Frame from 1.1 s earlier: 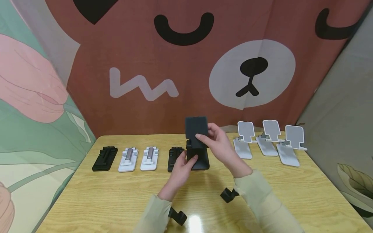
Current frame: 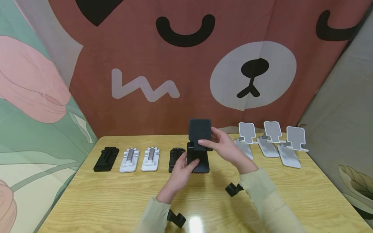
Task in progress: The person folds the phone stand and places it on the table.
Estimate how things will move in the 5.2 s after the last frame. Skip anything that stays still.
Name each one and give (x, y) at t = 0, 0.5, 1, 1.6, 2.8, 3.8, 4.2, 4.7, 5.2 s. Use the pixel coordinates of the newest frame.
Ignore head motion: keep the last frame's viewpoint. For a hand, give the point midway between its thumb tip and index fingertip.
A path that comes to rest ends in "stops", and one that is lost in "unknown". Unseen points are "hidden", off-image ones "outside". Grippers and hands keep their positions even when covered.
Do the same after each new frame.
black phone stand: (199, 146) (200, 147) (200, 148) (202, 150) (202, 150) (201, 151) (197, 153) stops
left hand: (199, 155) (199, 155) (196, 156) (202, 157) (201, 156) (199, 155) (197, 154) (195, 152) (190, 149)
right hand: (202, 135) (202, 135) (201, 135) (202, 136) (209, 123) (210, 128) (208, 134) (204, 148) (203, 149)

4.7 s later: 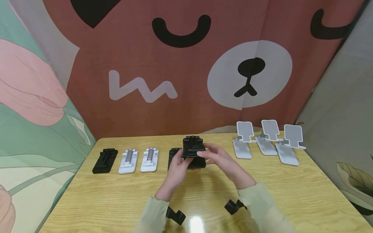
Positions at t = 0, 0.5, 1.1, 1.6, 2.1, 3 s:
black phone stand: (194, 151) (194, 153) (193, 153) (192, 153) (186, 150) (162, 152)
left hand: (194, 152) (188, 149) (189, 152) (188, 151) (181, 150) (156, 150)
right hand: (203, 147) (202, 149) (200, 156) (199, 163) (201, 156) (235, 132)

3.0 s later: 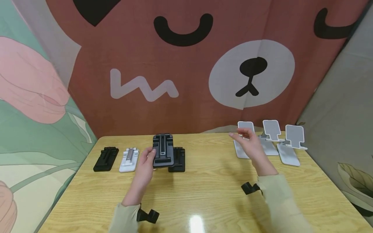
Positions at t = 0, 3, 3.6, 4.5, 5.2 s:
black phone stand: (163, 151) (93, 191) (90, 193) stops
white phone stand: (241, 141) (245, 140) (245, 140) (242, 137) (231, 133)
left hand: (157, 149) (80, 192) (79, 192) (99, 158) (120, 146)
right hand: (236, 132) (253, 136) (252, 137) (247, 132) (240, 129)

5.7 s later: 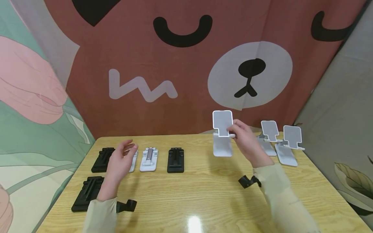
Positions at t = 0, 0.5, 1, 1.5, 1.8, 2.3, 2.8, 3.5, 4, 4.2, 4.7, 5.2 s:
white phone stand: (222, 133) (213, 135) (206, 139) (200, 144) (196, 146) (196, 146) (197, 146) stops
left hand: (135, 142) (160, 141) (177, 145) (191, 152) (196, 154) (198, 155) (199, 155) (201, 157) stops
right hand: (230, 128) (220, 127) (214, 132) (206, 135) (203, 137) (201, 135) stops

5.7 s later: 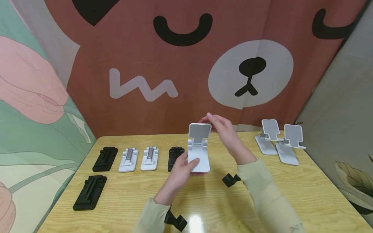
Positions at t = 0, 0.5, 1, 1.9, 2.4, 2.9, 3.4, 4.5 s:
white phone stand: (199, 148) (199, 148) (196, 149) (192, 152) (192, 152) (191, 153) (190, 153) (179, 150)
left hand: (201, 155) (200, 154) (197, 154) (194, 152) (189, 145) (189, 149) (189, 151) (177, 148)
right hand: (206, 118) (205, 121) (202, 126) (199, 145) (199, 146) (197, 149) (196, 153) (217, 141)

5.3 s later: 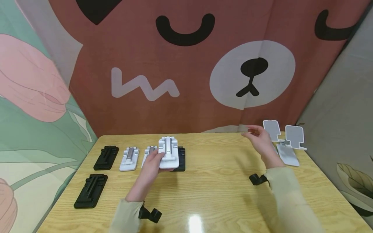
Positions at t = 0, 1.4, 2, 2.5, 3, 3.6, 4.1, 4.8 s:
white phone stand: (168, 153) (132, 176) (126, 188) (126, 189) (127, 190) stops
white phone stand: (272, 135) (272, 135) (268, 138) (267, 138) (265, 139) (261, 138) (253, 134) (235, 131)
left hand: (165, 151) (127, 170) (122, 182) (122, 186) unknown
right hand: (247, 129) (275, 127) (275, 129) (273, 135) (269, 138) (268, 133) (260, 128) (242, 124)

